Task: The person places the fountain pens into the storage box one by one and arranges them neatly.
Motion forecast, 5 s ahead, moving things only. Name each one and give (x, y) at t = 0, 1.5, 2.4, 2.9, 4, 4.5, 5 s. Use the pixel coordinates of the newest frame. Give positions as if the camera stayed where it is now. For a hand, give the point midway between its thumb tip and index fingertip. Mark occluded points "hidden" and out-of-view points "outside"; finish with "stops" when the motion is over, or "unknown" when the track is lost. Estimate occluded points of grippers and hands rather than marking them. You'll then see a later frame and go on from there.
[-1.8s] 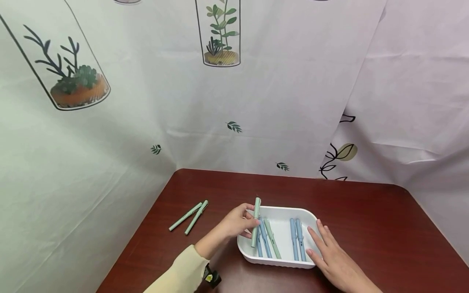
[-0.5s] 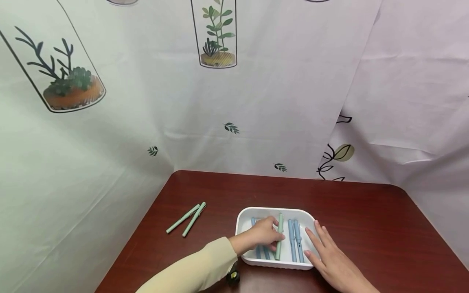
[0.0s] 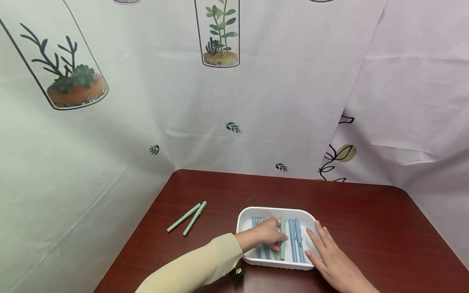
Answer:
left hand: (284, 239) (284, 235) (259, 217) (243, 214) (200, 215) (192, 218) (189, 222)

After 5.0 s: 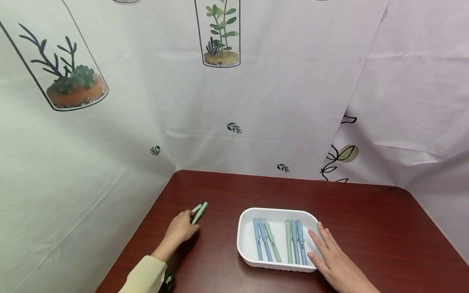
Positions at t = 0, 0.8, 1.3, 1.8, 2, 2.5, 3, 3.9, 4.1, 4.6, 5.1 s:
green fountain pen: (196, 218) (198, 220) (209, 220) (224, 219) (228, 219) (237, 220) (245, 224) (265, 231) (267, 233) (275, 236) (277, 238)
left hand: (190, 223) (190, 226) (204, 227) (221, 224) (226, 224) (236, 226) (245, 229) (265, 237) (268, 238) (275, 242) (277, 244)

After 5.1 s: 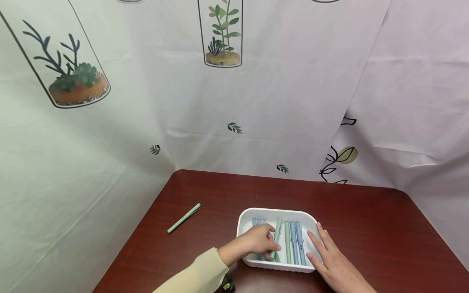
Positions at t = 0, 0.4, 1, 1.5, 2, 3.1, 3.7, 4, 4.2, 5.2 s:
green fountain pen: (184, 218) (184, 218) (184, 218) (184, 218) (184, 218) (184, 218) (184, 218) (185, 218) (185, 218) (197, 219)
left hand: (276, 244) (277, 247) (276, 248) (250, 228) (220, 223) (186, 212) (179, 216) (180, 218) (179, 220) (191, 223)

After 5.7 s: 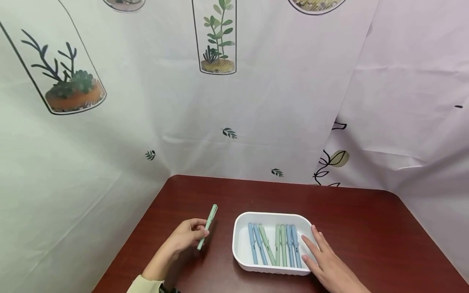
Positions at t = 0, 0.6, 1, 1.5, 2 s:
green fountain pen: (207, 227) (228, 233) (242, 232) (261, 239) (266, 242)
left hand: (204, 231) (225, 240) (240, 239) (259, 246) (265, 251)

